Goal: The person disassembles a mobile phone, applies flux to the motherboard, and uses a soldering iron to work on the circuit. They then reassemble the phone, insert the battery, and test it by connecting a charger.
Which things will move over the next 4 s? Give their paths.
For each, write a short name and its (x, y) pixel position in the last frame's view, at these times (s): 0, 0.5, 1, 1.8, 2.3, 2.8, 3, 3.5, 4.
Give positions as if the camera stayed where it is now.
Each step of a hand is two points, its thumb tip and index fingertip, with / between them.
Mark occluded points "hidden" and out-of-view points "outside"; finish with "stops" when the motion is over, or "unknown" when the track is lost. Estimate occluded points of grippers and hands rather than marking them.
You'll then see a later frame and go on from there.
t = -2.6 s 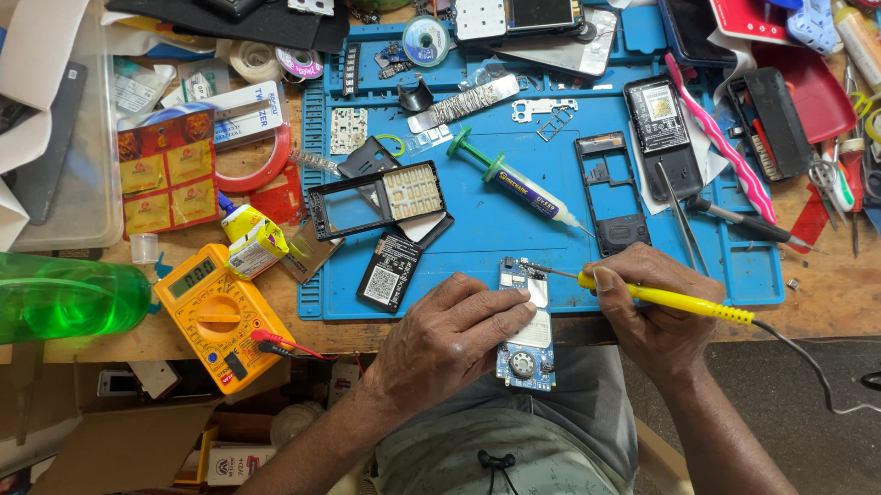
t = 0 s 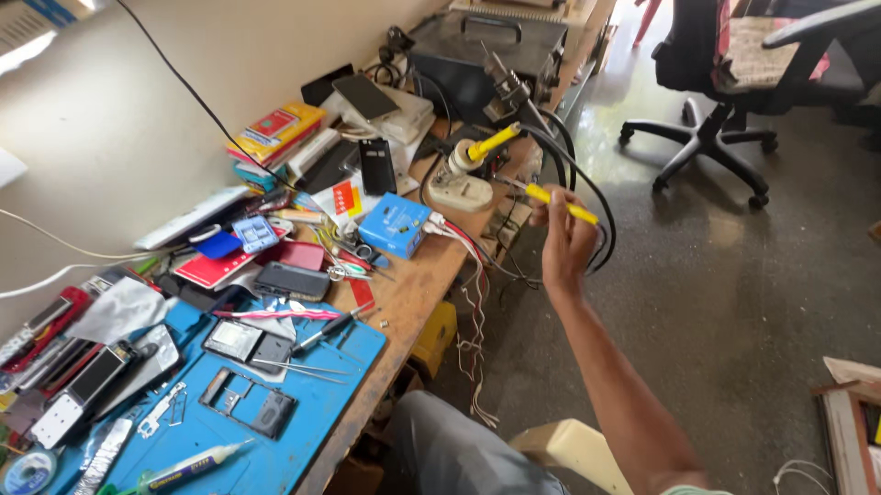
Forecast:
slim yellow soldering iron: (557, 203) (554, 137) (529, 141) (474, 175) hidden hidden hidden hidden hidden
pink and white toothbrush: (278, 313) (278, 313) (278, 313) (270, 317) (258, 333) (284, 469) (276, 473) (275, 468) (319, 363)
right hand: (558, 195)/(540, 194) (546, 118)/(535, 132) (516, 123)/(518, 130) (307, 317)/(297, 304) (305, 339)/(284, 332) (344, 462)/(290, 463) (345, 465)/(294, 464) (350, 455)/(292, 457) (367, 368)/(334, 359)

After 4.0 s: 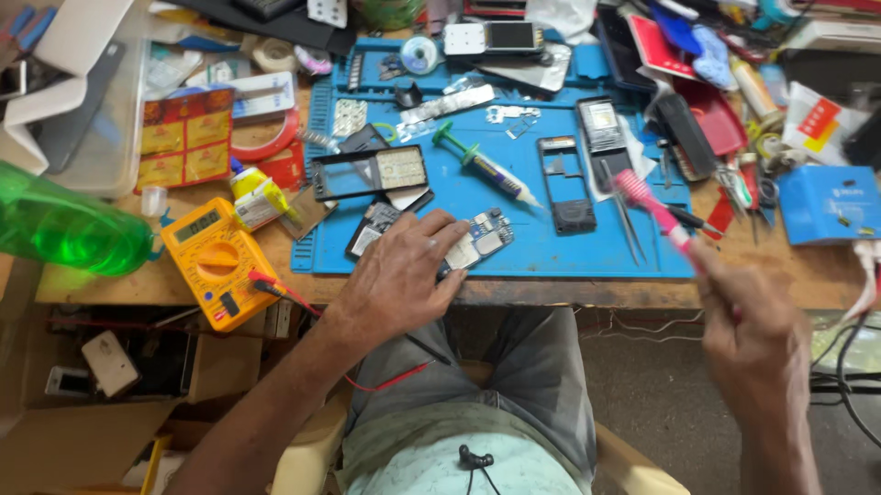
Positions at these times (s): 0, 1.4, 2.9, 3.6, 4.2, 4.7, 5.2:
phone circuit board with screen: (475, 242) (476, 280) (450, 232) (434, 242) (304, 238) (448, 213) (473, 213)
pink and white toothbrush: (674, 234) (690, 202) stops
black phone back housing frame: (566, 184) (494, 286) (448, 225) (436, 236) (310, 228) (450, 207) (476, 204)
black phone battery with QR label: (370, 231) (370, 231) (370, 231) (370, 231) (381, 233) (517, 196) (546, 178)
left hand: (460, 273)/(465, 225) (400, 186)/(517, 232) (399, 208)/(422, 161) (439, 293)/(409, 220) (336, 294)/(275, 222) (447, 267)/(429, 193) (465, 263)/(457, 190)
right hand: (695, 284)/(686, 246) (566, 296)/(518, 243) (492, 280)/(487, 258) (479, 270)/(482, 233) (381, 245)/(383, 193) (539, 185)/(525, 161) (564, 218)/(573, 172)

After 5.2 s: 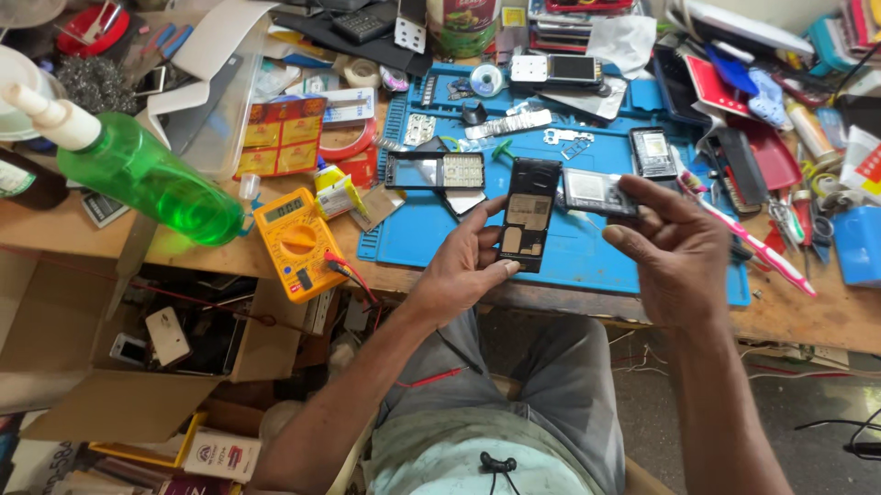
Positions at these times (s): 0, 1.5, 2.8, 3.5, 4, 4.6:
phone circuit board with screen: (527, 220) (545, 207) (544, 232) (599, 369) (719, 364) (786, 306)
black phone back housing frame: (529, 214) (546, 202) (540, 238) (600, 370) (734, 375) (812, 330)
black phone battery with QR label: (600, 193) (549, 222) hidden hidden hidden hidden
white charging cable: outside outside outside outside (859, 432) (797, 324)
left hand: (516, 265)/(514, 199) (536, 264)/(528, 190) (555, 272)/(556, 250) (596, 395)/(610, 373) (714, 407)/(731, 390) (770, 382)/(772, 355)
right hand: (614, 231)/(627, 189) (530, 246)/(554, 191) (723, 387)/(731, 374) (703, 404)/(688, 397) (628, 434)/(624, 405) (586, 381)/(591, 354)

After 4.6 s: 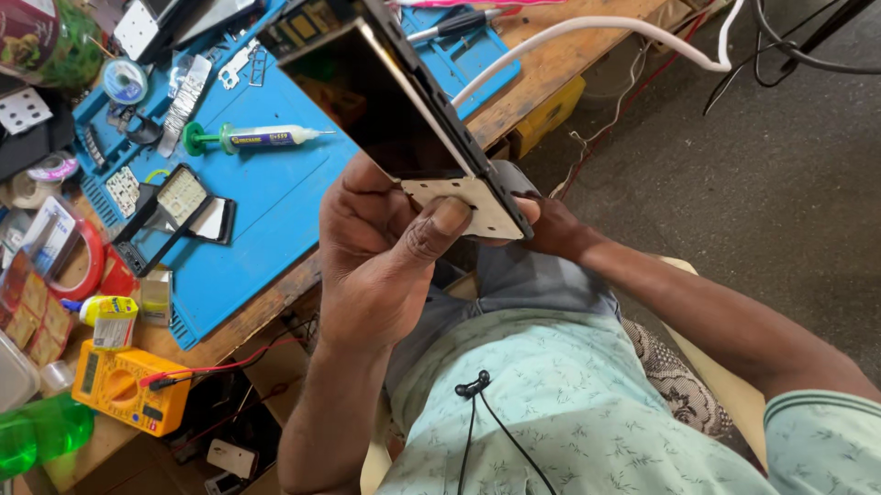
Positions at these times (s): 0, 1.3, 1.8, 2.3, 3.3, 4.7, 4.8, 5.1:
phone circuit board with screen: (399, 124) (649, 290) (355, 172) (288, 194) (275, 211) (368, 125) stops
black phone back housing frame: (447, 121) (662, 291) (365, 166) (291, 189) (277, 210) (371, 125) stops
white charging cable: (613, 25) outside stops
red charging cable: (636, 89) outside (533, 78) (420, 423) (496, 200) (509, 229) (512, 225) (550, 177)
left hand: (449, 217)/(445, 179) (624, 306)/(639, 275) (389, 202)/(394, 180) (302, 221)/(306, 198) (305, 216)/(290, 200) (378, 166)/(379, 156) (376, 167)/(378, 159) (374, 162)/(376, 151)
right hand: (509, 232)/(497, 206) (708, 176)/(675, 170) (788, 199)/(764, 184) (553, 175)/(539, 133) (368, 229)/(354, 205) (394, 166)/(388, 139) (393, 167)/(388, 149) (388, 161)/(387, 155)

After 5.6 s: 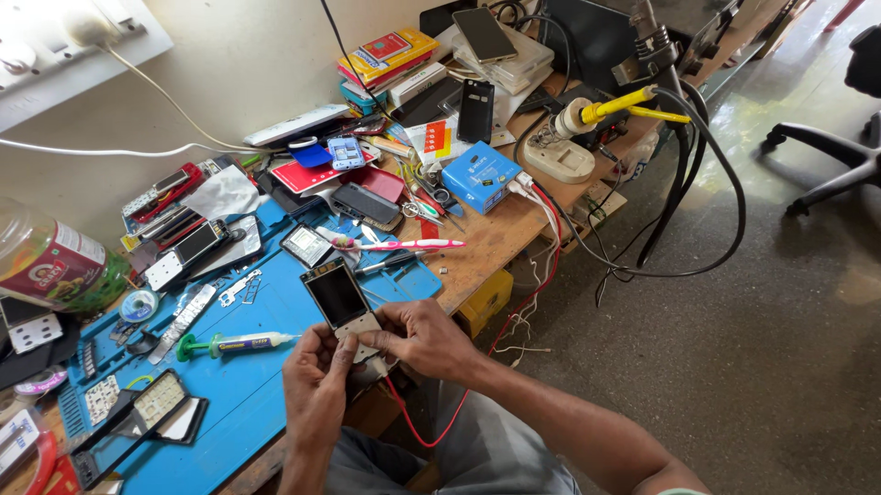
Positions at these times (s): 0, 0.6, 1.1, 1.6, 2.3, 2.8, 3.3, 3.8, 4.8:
red charging cable: (489, 355) (494, 341) (449, 392) (443, 384) (443, 382) (443, 382) (445, 383) (487, 337) (508, 326)

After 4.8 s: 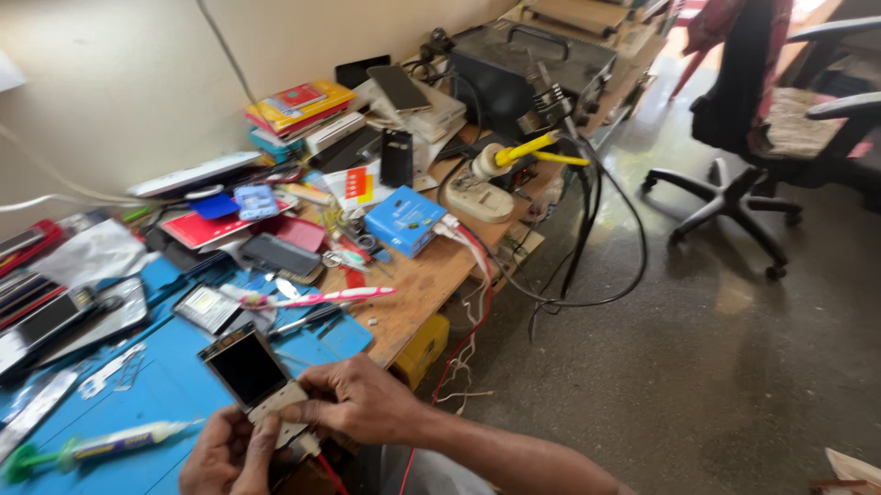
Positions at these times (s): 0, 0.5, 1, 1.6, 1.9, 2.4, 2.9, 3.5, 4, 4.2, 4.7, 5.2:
phone circuit board with screen: (257, 385) (263, 384) (264, 384) (253, 395) (287, 411) (281, 413) (270, 413) (281, 429) (268, 432) (203, 478) outside outside
black phone back housing frame: (260, 385) (267, 384) (267, 383) (251, 390) (287, 406) (281, 408) (270, 408) (286, 422) (266, 429) (199, 475) outside outside
black phone battery with QR label: hidden hidden hidden (273, 400) (303, 409) (297, 412) (289, 413) (304, 422) (310, 434) (300, 361) (270, 382) (270, 382)
red charging cable: (447, 374) (428, 387) (428, 387) (419, 400) (379, 478) (385, 478) outside (374, 487) (375, 473) (365, 485) (386, 446) (402, 408)
left hand: (272, 417)/(266, 404) (274, 415)/(277, 408) (276, 415)/(278, 407) (236, 435)/(266, 388) (270, 436)/(297, 389) (263, 445)/(296, 394) (268, 448)/(293, 394) (280, 463)/(294, 405) (241, 476)/(276, 422) outside/(211, 456) outside outside
right hand: (288, 414)/(291, 413) (286, 415)/(288, 414) (289, 415)/(290, 415) (291, 449)/(265, 410) (325, 395)/(287, 371) (327, 421)/(292, 374) (340, 429)/(283, 393) (337, 414)/(290, 372) (327, 414)/(311, 383) (295, 356)/(286, 328) outside (403, 484)/(413, 474)

